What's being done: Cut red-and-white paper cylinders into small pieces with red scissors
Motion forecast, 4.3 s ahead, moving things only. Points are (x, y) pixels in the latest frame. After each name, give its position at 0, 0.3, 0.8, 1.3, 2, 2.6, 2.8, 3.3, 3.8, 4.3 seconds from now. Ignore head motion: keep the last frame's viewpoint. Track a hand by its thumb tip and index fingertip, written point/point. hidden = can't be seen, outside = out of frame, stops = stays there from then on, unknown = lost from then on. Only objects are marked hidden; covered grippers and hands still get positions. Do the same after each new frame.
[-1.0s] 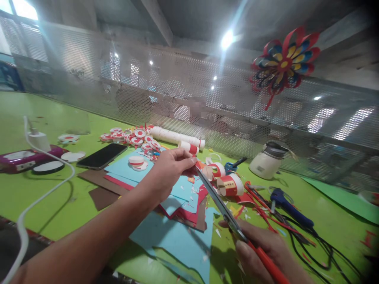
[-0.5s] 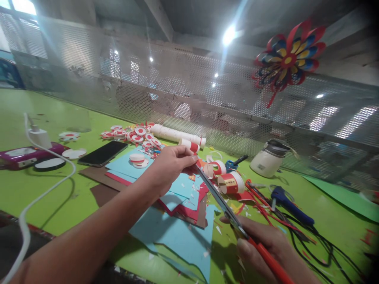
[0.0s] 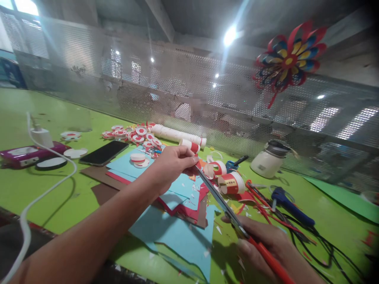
red-handled scissors: (244, 233) (245, 233) (241, 236) (238, 229) (244, 212) (244, 218) (245, 220) (242, 215) (237, 215) (238, 215)
small red paper piece: (199, 163) (199, 164) (195, 165) (193, 160) (199, 160) (207, 163) (207, 166) (205, 166) (202, 171) (201, 174)
left hand: (202, 159)/(198, 163) (202, 160)/(198, 164) (200, 158)/(196, 163) (197, 153)/(196, 158) (204, 157)/(201, 159) (210, 169)/(207, 171) (211, 168)/(206, 173) (208, 170)/(204, 172) (204, 176)/(204, 176) (203, 167)/(202, 175)
right hand: (233, 241)/(224, 239) (233, 241)/(225, 244) (229, 242)/(229, 252) (228, 234)/(223, 235) (236, 212)/(226, 215) (236, 215)/(224, 217) (237, 219)/(226, 224) (235, 219)/(232, 228) (228, 219)/(225, 220) (230, 219)/(234, 231)

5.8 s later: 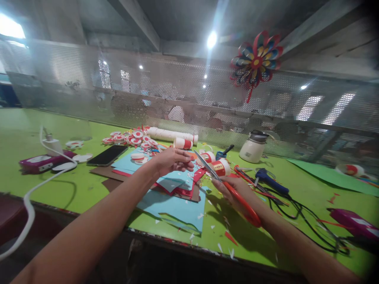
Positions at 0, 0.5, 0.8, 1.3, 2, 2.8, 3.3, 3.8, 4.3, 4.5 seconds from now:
red-handled scissors: (220, 180) (218, 183) (216, 182) (217, 183) (217, 185) (215, 186) stops
left hand: (192, 161)/(192, 160) (191, 161)/(194, 156) (191, 161)/(189, 155) (187, 157)/(186, 159) (173, 165)/(174, 164) (168, 171)/(169, 171) (156, 163)/(157, 163) unknown
right hand: (214, 183)/(220, 194) (211, 186)/(215, 193) (210, 185)/(211, 189) (209, 186)/(210, 188) (208, 188)/(211, 191) (206, 190)/(208, 190) stops

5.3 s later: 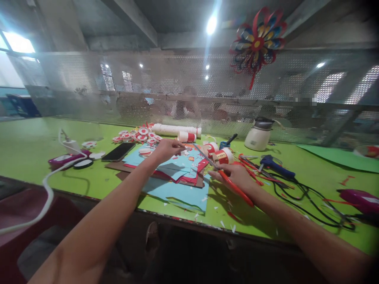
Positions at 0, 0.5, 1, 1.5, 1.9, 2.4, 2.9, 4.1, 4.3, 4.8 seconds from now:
red-handled scissors: (219, 170) (227, 162) (231, 161) (229, 162) (226, 162) (228, 161) (225, 164) (223, 167) (223, 165) (219, 164)
small red paper strip: (186, 147) (208, 163) (213, 164) (214, 163) (212, 161) (205, 160) (212, 174) (212, 176) (210, 174) (191, 149)
left hand: (185, 150)/(185, 149) (206, 163)/(209, 162) (211, 164)/(215, 159) (213, 166)/(213, 167) (212, 162)/(210, 163) (204, 159)/(203, 159) (212, 174)/(213, 170) (212, 179)/(213, 182) (210, 176)/(212, 177) (191, 146)/(190, 146)
right hand: (211, 174)/(213, 175) (218, 166)/(216, 169) (218, 169)/(215, 168) (217, 167)/(215, 155) (216, 169)/(213, 159) (220, 163)/(219, 167) (216, 172)/(211, 160) (214, 175)/(210, 162) (214, 171)/(210, 162) (214, 165)/(214, 176)

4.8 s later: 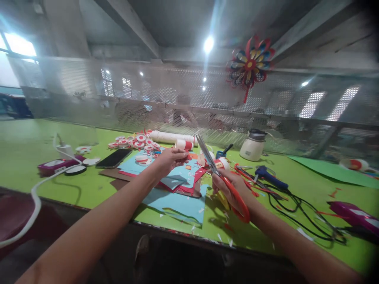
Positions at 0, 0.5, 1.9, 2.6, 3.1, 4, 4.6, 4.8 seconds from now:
red-handled scissors: (217, 174) (219, 173) (214, 179) (215, 177) (222, 171) (204, 156) (210, 175) (210, 177)
small red paper strip: (189, 157) (190, 156) (184, 147) (186, 147) (202, 168) (197, 166) (173, 141) (174, 141)
left hand: (189, 155)/(188, 155) (192, 159)/(189, 157) (181, 152)/(180, 145) (182, 151)/(184, 146) (199, 167)/(201, 167) (198, 171)/(200, 172) (172, 136)/(173, 139) (175, 139)/(174, 142)
right hand: (212, 175)/(212, 185) (213, 174)/(216, 185) (210, 184)/(213, 192) (210, 179)/(209, 187) (213, 178)/(211, 169) (200, 165)/(195, 153) (204, 177)/(201, 176) (204, 182)/(201, 179)

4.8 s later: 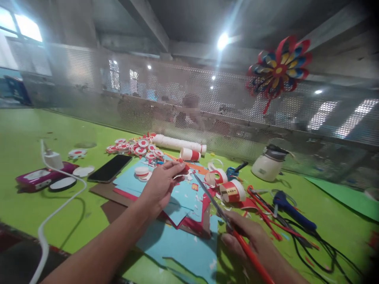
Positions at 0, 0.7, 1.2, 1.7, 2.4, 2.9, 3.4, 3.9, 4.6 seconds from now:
red-handled scissors: (230, 226) (232, 234) stops
small red paper strip: (185, 168) (194, 173) stops
left hand: (186, 165)/(184, 168) (194, 169)/(192, 174) (195, 169)/(193, 172) (195, 170)/(194, 173) stops
right hand: (223, 235)/(216, 221) (225, 242)/(216, 228) stops

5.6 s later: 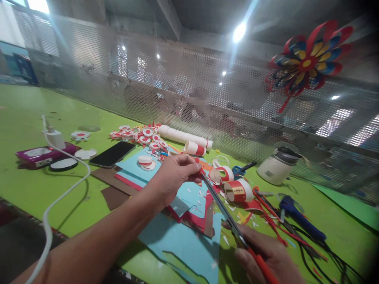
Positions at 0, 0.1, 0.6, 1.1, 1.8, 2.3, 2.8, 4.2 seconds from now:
right hand: (234, 247)/(220, 226) (235, 248)/(220, 227) (234, 248)/(222, 232) (232, 251)/(224, 240) (235, 246)/(222, 223) (234, 243)/(221, 225) (233, 242)/(221, 222) (234, 244)/(222, 226)

